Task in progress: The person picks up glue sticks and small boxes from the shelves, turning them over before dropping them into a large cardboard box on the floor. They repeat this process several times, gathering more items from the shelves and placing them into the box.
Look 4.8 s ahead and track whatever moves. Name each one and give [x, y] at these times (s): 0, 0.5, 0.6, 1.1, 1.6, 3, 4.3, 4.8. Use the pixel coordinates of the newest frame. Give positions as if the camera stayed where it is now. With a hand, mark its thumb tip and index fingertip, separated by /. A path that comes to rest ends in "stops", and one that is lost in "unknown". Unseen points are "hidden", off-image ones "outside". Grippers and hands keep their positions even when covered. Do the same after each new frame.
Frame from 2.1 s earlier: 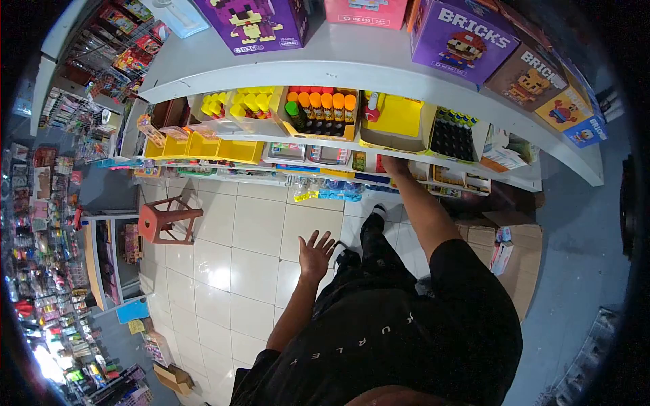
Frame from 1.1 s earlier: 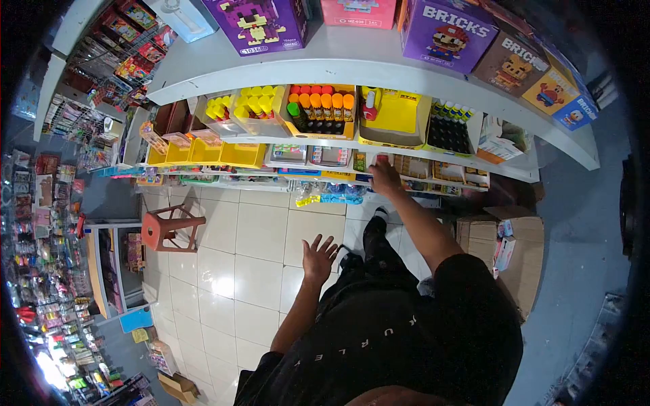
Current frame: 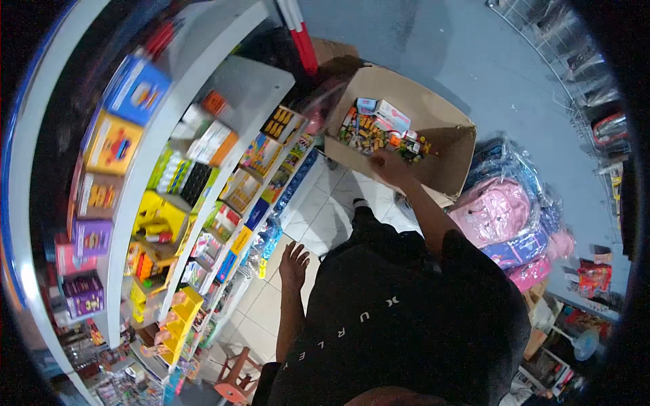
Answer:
handful of small yellow boxed erasers: hidden hidden hidden hidden [360, 128] [363, 127] [228, 303] [235, 303]
left hand: [286, 248]/[295, 242] [328, 234]/[329, 233] [327, 238]/[329, 238] [330, 241]/[332, 243] [335, 248]/[338, 252] [319, 178]/[326, 179] [218, 294]/[220, 289] [221, 298]/[224, 294]
right hand: [370, 165]/[371, 163] [370, 153]/[370, 149] [358, 151]/[357, 146] [362, 149]/[361, 141] [351, 141]/[353, 125] [359, 135]/[359, 120] [227, 303]/[227, 294] [233, 298]/[235, 289]

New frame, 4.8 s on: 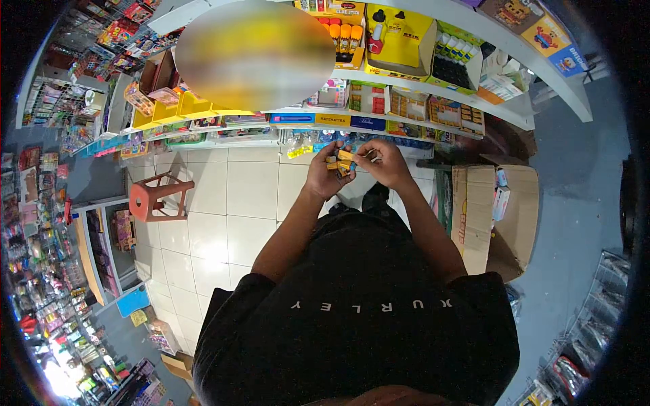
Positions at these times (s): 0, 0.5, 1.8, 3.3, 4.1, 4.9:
handful of small yellow boxed erasers: [340, 163] [346, 165] [406, 146] [435, 126] [383, 150] [372, 146]
left hand: [332, 143]/[341, 144] [339, 145]/[350, 140] [400, 125]/[409, 126] [425, 107]/[435, 108] [371, 132]/[380, 130] [359, 128]/[367, 124]
right hand: [356, 160]/[361, 156] [359, 168]/[363, 158] [473, 129]/[473, 130] [448, 139]/[450, 133] [427, 129]/[428, 128] [414, 115]/[409, 110]

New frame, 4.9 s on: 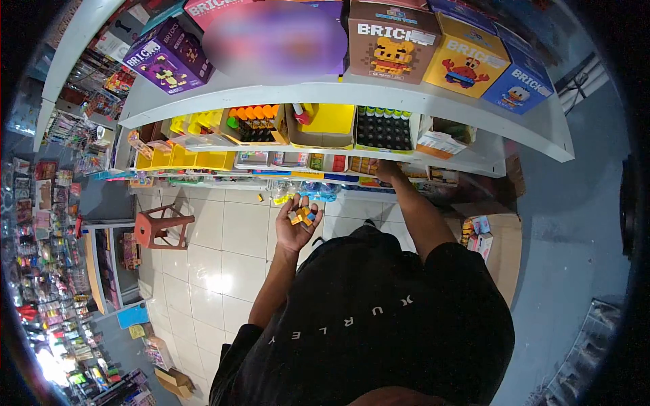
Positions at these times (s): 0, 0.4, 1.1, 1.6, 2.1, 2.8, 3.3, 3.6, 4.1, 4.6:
handful of small yellow boxed erasers: [302, 216] [317, 199] [327, 204] [336, 200] [350, 200] [334, 214] [330, 220] [341, 208] [351, 203] [336, 211]
left hand: [290, 199]/[296, 197] [307, 180]/[314, 183] [322, 187]/[335, 184] [333, 183]/[345, 178] [345, 179]/[358, 177] [325, 192]/[334, 193] [319, 199]/[327, 202] [331, 189]/[342, 188] [349, 182]/[360, 178] [330, 191]/[339, 190]
right hand: [378, 170]/[373, 165] [366, 183]/[364, 174] [339, 215]/[340, 205] [347, 203]/[347, 197] [357, 206]/[361, 196] [420, 162]/[428, 156] [414, 160]/[422, 155] [412, 165]/[419, 161] [365, 213]/[361, 203] [402, 187]/[402, 181]

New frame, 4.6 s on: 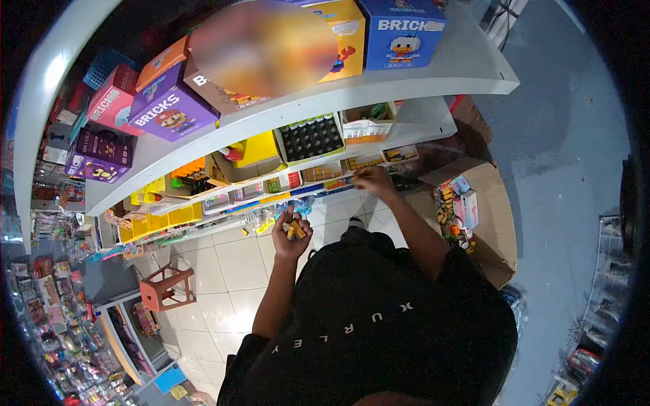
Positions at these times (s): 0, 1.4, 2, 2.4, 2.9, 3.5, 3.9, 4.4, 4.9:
handful of small yellow boxed erasers: [295, 229] [288, 240] [297, 222] [305, 219] [304, 224] [303, 227] [287, 234] [279, 239] [281, 240]
small yellow boxed eraser: hidden hidden hidden hidden [325, 216] [351, 196] [366, 206] hidden hidden
small yellow and white eraser: hidden hidden hidden hidden [295, 224] [295, 226] [278, 234] [270, 241] [272, 242]
left hand: [283, 212]/[290, 209] [276, 223]/[281, 223] [286, 204]/[294, 199] [293, 200]/[301, 195] [292, 207]/[298, 204] [294, 209]/[299, 206] [275, 219]/[280, 215] [265, 226]/[268, 223] [266, 228]/[269, 223]
right hand: [355, 182]/[353, 176] [377, 151]/[381, 143] [361, 166]/[364, 165] [306, 231]/[305, 216] [318, 223]/[323, 214] [348, 206]/[349, 199] [366, 207]/[369, 206] [361, 150]/[363, 140] [361, 156]/[364, 151]

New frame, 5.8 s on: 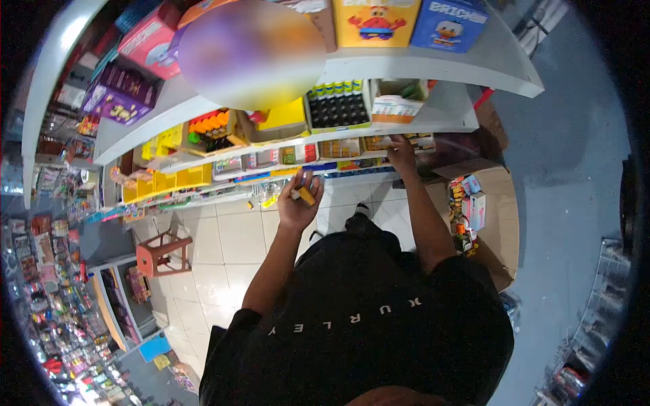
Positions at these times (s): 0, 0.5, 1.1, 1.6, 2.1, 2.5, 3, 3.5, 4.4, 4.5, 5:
handful of small yellow boxed erasers: [304, 195] [318, 190] [405, 165] hidden hidden hidden hidden hidden hidden hidden hidden
small yellow and white eraser: [295, 194] [305, 190] [299, 217] [313, 205] [323, 201] [332, 184] [359, 178] [370, 208] hidden hidden hidden
left hand: [291, 180]/[299, 173] [302, 171]/[315, 162] [300, 203]/[304, 197] [314, 192]/[317, 186] [324, 188]/[327, 183] [333, 168]/[342, 162] [359, 156]/[376, 155] [336, 179]/[342, 179] [283, 208]/[288, 203] stops
right hand: [389, 145]/[390, 136] [316, 204]/[321, 186] [403, 168]/[405, 164] [428, 143]/[432, 134] [426, 142]/[429, 135] [418, 141]/[420, 139] [358, 185]/[361, 172] [370, 210]/[373, 206] [356, 145]/[358, 143] [356, 145]/[358, 142] [360, 150]/[353, 148]

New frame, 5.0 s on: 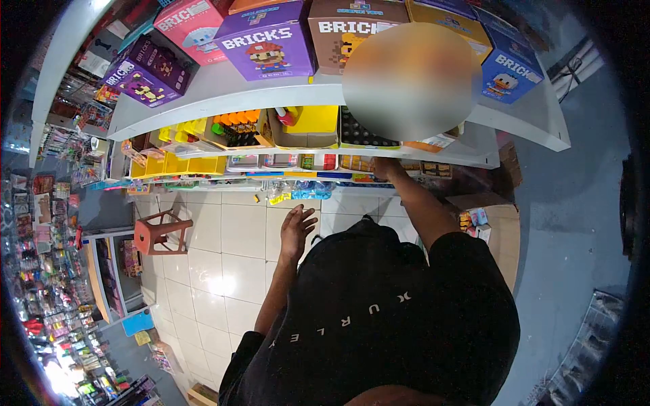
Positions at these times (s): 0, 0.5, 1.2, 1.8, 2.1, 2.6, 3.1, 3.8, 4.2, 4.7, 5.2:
left hand: [299, 212]/[303, 206] [301, 217]/[306, 212] [375, 228]/[381, 227] [379, 261]/[377, 258] [370, 273]/[366, 271] [368, 286]/[364, 277] [364, 292]/[361, 282] [361, 295]/[359, 292] [354, 299]/[352, 294] [355, 297]/[353, 291] [361, 294]/[360, 289]
right hand: [379, 166]/[372, 162] [369, 188]/[367, 184] [442, 285]/[444, 282] [444, 256]/[443, 255] [436, 221]/[438, 219] [433, 220]/[437, 218] [436, 231]/[440, 228] [433, 232]/[437, 226] [432, 234]/[436, 228] stops

